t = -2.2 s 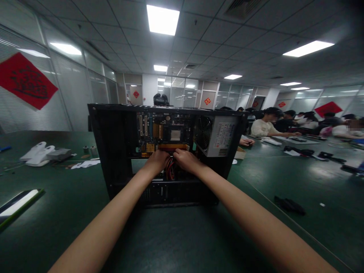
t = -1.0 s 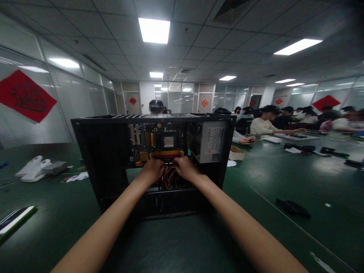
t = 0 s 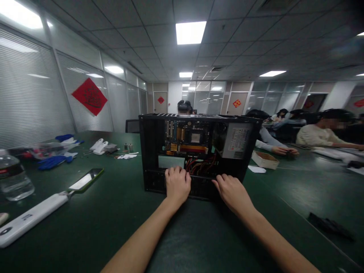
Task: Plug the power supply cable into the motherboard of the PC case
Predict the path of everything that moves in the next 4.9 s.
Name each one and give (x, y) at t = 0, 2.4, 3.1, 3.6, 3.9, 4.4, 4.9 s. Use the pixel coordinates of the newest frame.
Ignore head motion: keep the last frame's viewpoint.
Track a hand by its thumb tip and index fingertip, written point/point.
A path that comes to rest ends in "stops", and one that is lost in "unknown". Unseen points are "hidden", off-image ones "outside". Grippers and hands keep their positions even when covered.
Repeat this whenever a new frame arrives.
black PC case: (196, 158) (166, 174) (201, 177) (212, 169) (220, 166) (214, 159) (208, 157)
right hand: (214, 181)/(218, 184) (119, 206)/(127, 208) (154, 221)/(165, 218) (239, 206)/(241, 206) (246, 196)/(256, 198) (244, 189)/(252, 189) (239, 188)/(248, 188)

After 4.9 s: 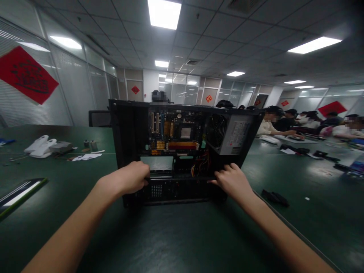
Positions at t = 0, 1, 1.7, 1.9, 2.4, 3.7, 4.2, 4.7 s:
multicolored power supply cable: (200, 166) (186, 168) (180, 164) (177, 164) (178, 161) (180, 162) (182, 166) (181, 166)
left hand: (145, 184)/(145, 186) (158, 187)/(151, 189) (176, 171)/(179, 159) (172, 168)/(175, 166) (177, 161)/(182, 152) (173, 153)/(177, 148) (173, 157)/(174, 158) (173, 157)/(174, 158)
right hand: (212, 180)/(220, 179) (184, 163)/(180, 166) (180, 144)/(182, 152) (175, 155)/(175, 161) (178, 150)/(174, 149) (184, 154)/(182, 155) (189, 158)/(187, 158) (187, 159)/(185, 159)

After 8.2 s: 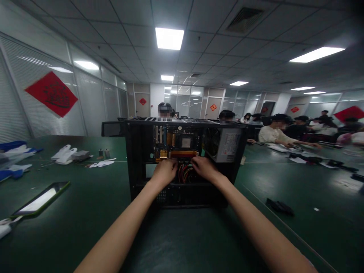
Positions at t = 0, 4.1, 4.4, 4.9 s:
black PC case: (184, 162) hidden (173, 167) (160, 160)

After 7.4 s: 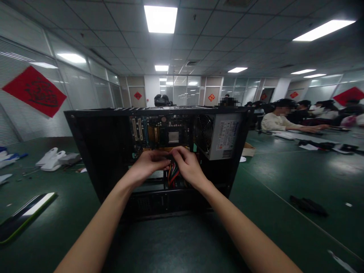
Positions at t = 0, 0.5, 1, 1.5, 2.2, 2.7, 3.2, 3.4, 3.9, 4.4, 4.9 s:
left hand: (171, 162)/(173, 155) (175, 160)/(176, 150) (170, 156)/(174, 150) (166, 162)/(170, 158) (167, 165)/(168, 163) (167, 165)/(170, 164) (166, 163)/(166, 164) (166, 164)/(167, 163) (165, 164)/(167, 162) (166, 164)/(168, 163) (171, 166)/(170, 162)
right hand: (173, 151)/(169, 155) (178, 145)/(174, 148) (180, 148)/(173, 148) (182, 161)/(179, 162) (180, 166)/(177, 164) (180, 168)/(178, 165) (181, 170)/(178, 168) (182, 171)/(177, 168) (176, 164)/(172, 164) stops

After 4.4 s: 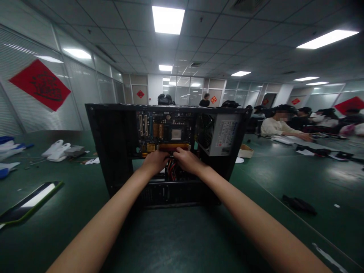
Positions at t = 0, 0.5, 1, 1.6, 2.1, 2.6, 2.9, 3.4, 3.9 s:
left hand: (168, 159)/(169, 159) (172, 161)/(172, 158) (170, 158)/(170, 158) (170, 158)/(171, 159) (170, 158)/(171, 158) (168, 157)/(170, 157) (169, 175)/(171, 179) (172, 179)/(172, 185) (164, 174)/(165, 182)
right hand: (177, 159)/(174, 159) (178, 158)/(175, 158) (182, 160)/(179, 159) (183, 157)/(180, 158) (183, 158)/(181, 159) (181, 155)/(180, 157) (202, 178)/(202, 178) (211, 182)/(217, 181) (208, 183)/(214, 182)

